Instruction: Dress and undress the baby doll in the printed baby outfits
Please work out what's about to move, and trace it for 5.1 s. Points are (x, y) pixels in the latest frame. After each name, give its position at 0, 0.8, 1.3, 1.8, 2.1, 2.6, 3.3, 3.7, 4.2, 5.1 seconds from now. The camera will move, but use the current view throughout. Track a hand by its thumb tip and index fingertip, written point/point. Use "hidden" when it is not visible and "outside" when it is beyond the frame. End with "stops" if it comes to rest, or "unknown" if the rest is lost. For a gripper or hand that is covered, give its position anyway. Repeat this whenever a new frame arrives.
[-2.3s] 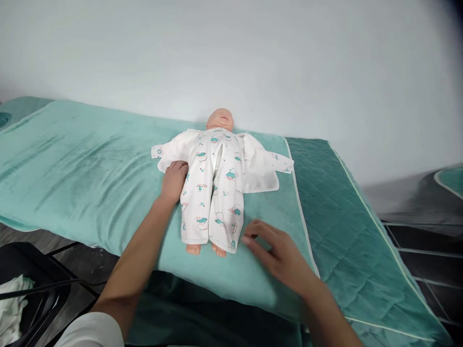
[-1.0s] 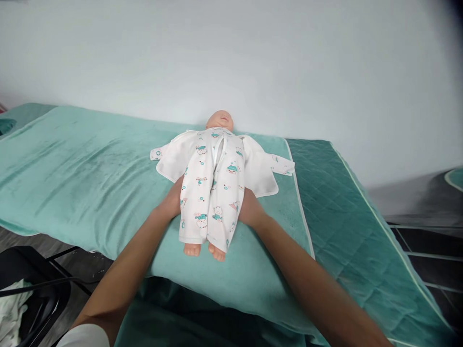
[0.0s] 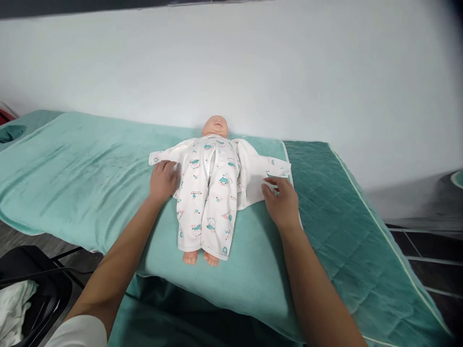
white baby shirt with teal print: (215, 152) (210, 155) (208, 157) (207, 158) (208, 162) (213, 165) stops
left hand: (176, 172)/(178, 165) (173, 151)/(171, 151) (175, 150)/(169, 159) (179, 141)/(179, 148) (212, 161)/(209, 164) (211, 135)/(213, 138) (213, 135)/(212, 136) (215, 135)/(214, 137) (217, 136)/(215, 137) (208, 141)/(217, 139)
right hand: (262, 186)/(261, 182) (243, 170)/(251, 170) (231, 150)/(231, 151) (221, 143)/(221, 143) (222, 143)/(222, 142) (217, 142)/(223, 145) (220, 134)/(219, 137) (220, 134)/(216, 136) (217, 141)/(215, 139) (220, 145)/(213, 143)

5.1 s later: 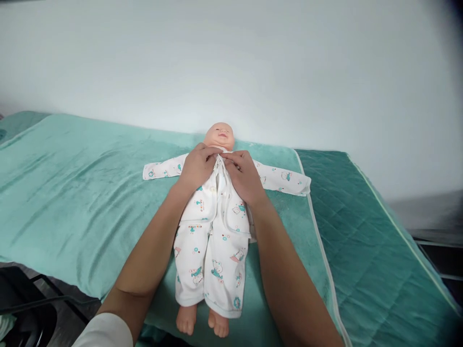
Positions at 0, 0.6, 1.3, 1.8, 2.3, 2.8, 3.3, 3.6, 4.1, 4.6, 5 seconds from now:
left hand: (213, 155)/(223, 153) (214, 171)/(217, 171) (222, 171)/(219, 174) (220, 170)/(218, 172) (222, 171)/(219, 174) (220, 173)/(218, 175) (214, 178)/(217, 167) (212, 181)/(214, 172) (216, 195)/(213, 198) (220, 195)/(213, 196) (220, 196)/(213, 195)
right hand: (227, 161)/(219, 157) (224, 181)/(227, 179) (232, 176)/(231, 184) (224, 174)/(222, 180) (223, 176)/(222, 175) (218, 181)/(219, 174) (217, 184)/(217, 174) (219, 182)/(220, 176) (221, 201)/(228, 208) (218, 188)/(221, 203) (218, 188)/(220, 206)

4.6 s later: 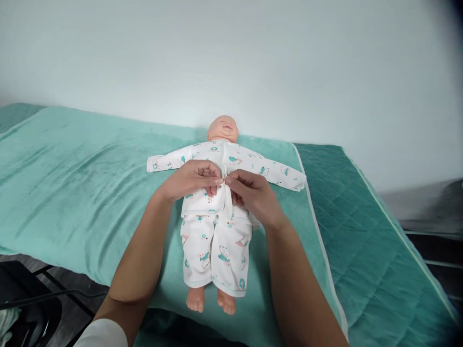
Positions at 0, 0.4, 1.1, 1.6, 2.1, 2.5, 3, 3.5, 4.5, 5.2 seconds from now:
white baby pants with teal print: (216, 253) (216, 253) (216, 253) (216, 253) (216, 253) (216, 253) (216, 253) (212, 242) (215, 246) (213, 250)
left hand: (228, 182)/(221, 184) (228, 183)/(220, 184) (223, 188)/(220, 186) (214, 189)/(221, 179) (219, 191)/(218, 195) (194, 211)/(196, 216) (183, 261)/(184, 262) (183, 278)/(184, 279) (221, 292)/(223, 278) (215, 297)/(223, 298)
right hand: (226, 176)/(229, 191) (225, 176)/(227, 193) (229, 170)/(228, 183) (226, 172)/(227, 185) (239, 167)/(236, 181) (213, 197)/(208, 204) (233, 284)/(227, 284) (207, 281)/(200, 281) (239, 300)/(241, 311) (245, 305)/(242, 311)

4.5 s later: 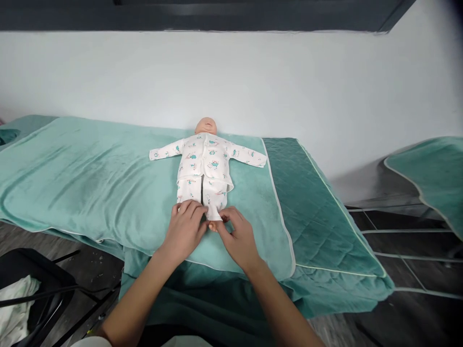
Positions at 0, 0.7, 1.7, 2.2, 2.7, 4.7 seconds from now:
cream printed baby outfit: (16, 308) (16, 308) (16, 308) (16, 308) (16, 308) (198, 197)
left hand: (207, 220)/(208, 213) (203, 224)/(208, 222) (159, 159)/(154, 148) (151, 161)/(149, 151) (150, 169)/(149, 157) (183, 204)/(174, 192)
right hand: (218, 220)/(218, 224) (223, 228)/(221, 229) (251, 171)/(258, 160) (218, 182)/(217, 164) (210, 197)/(204, 183) (182, 216)/(199, 167)

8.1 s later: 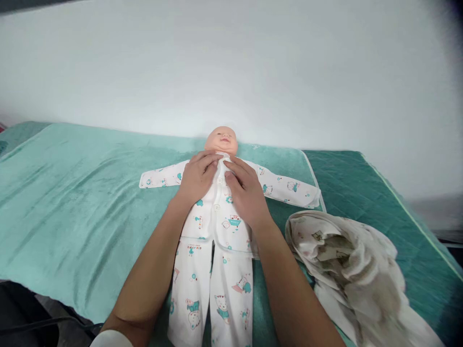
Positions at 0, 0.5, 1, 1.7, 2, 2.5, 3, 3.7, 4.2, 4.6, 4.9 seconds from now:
left hand: (214, 163)/(226, 159) (215, 163)/(227, 160) (214, 165)/(230, 166) (214, 183)/(220, 181) (216, 183)/(222, 180) (219, 183)/(224, 183) (219, 184)/(221, 186) (217, 184)/(217, 185) (214, 184)/(215, 185) (215, 185)/(213, 189) (215, 178)/(215, 182)
right hand: (228, 173)/(221, 165) (228, 174)/(223, 164) (228, 174)/(227, 156) (229, 195)/(221, 187) (229, 193)/(217, 185) (227, 195)/(227, 185) (226, 195)/(225, 186) stops

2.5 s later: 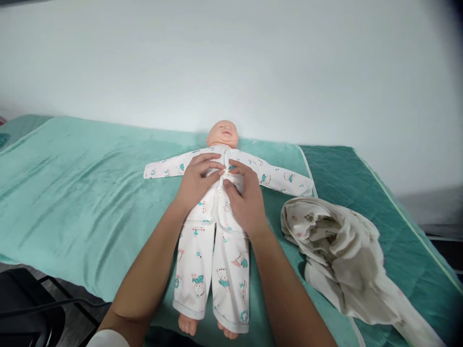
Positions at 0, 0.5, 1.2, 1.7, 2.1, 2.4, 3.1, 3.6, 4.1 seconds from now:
left hand: (221, 171)/(226, 171) (221, 172)/(223, 174) (219, 172)/(219, 173) (217, 172)/(217, 172) (217, 173)/(215, 176) (218, 166)/(218, 170) (221, 169)/(220, 171) (225, 174)/(228, 177) (218, 170)/(224, 168)

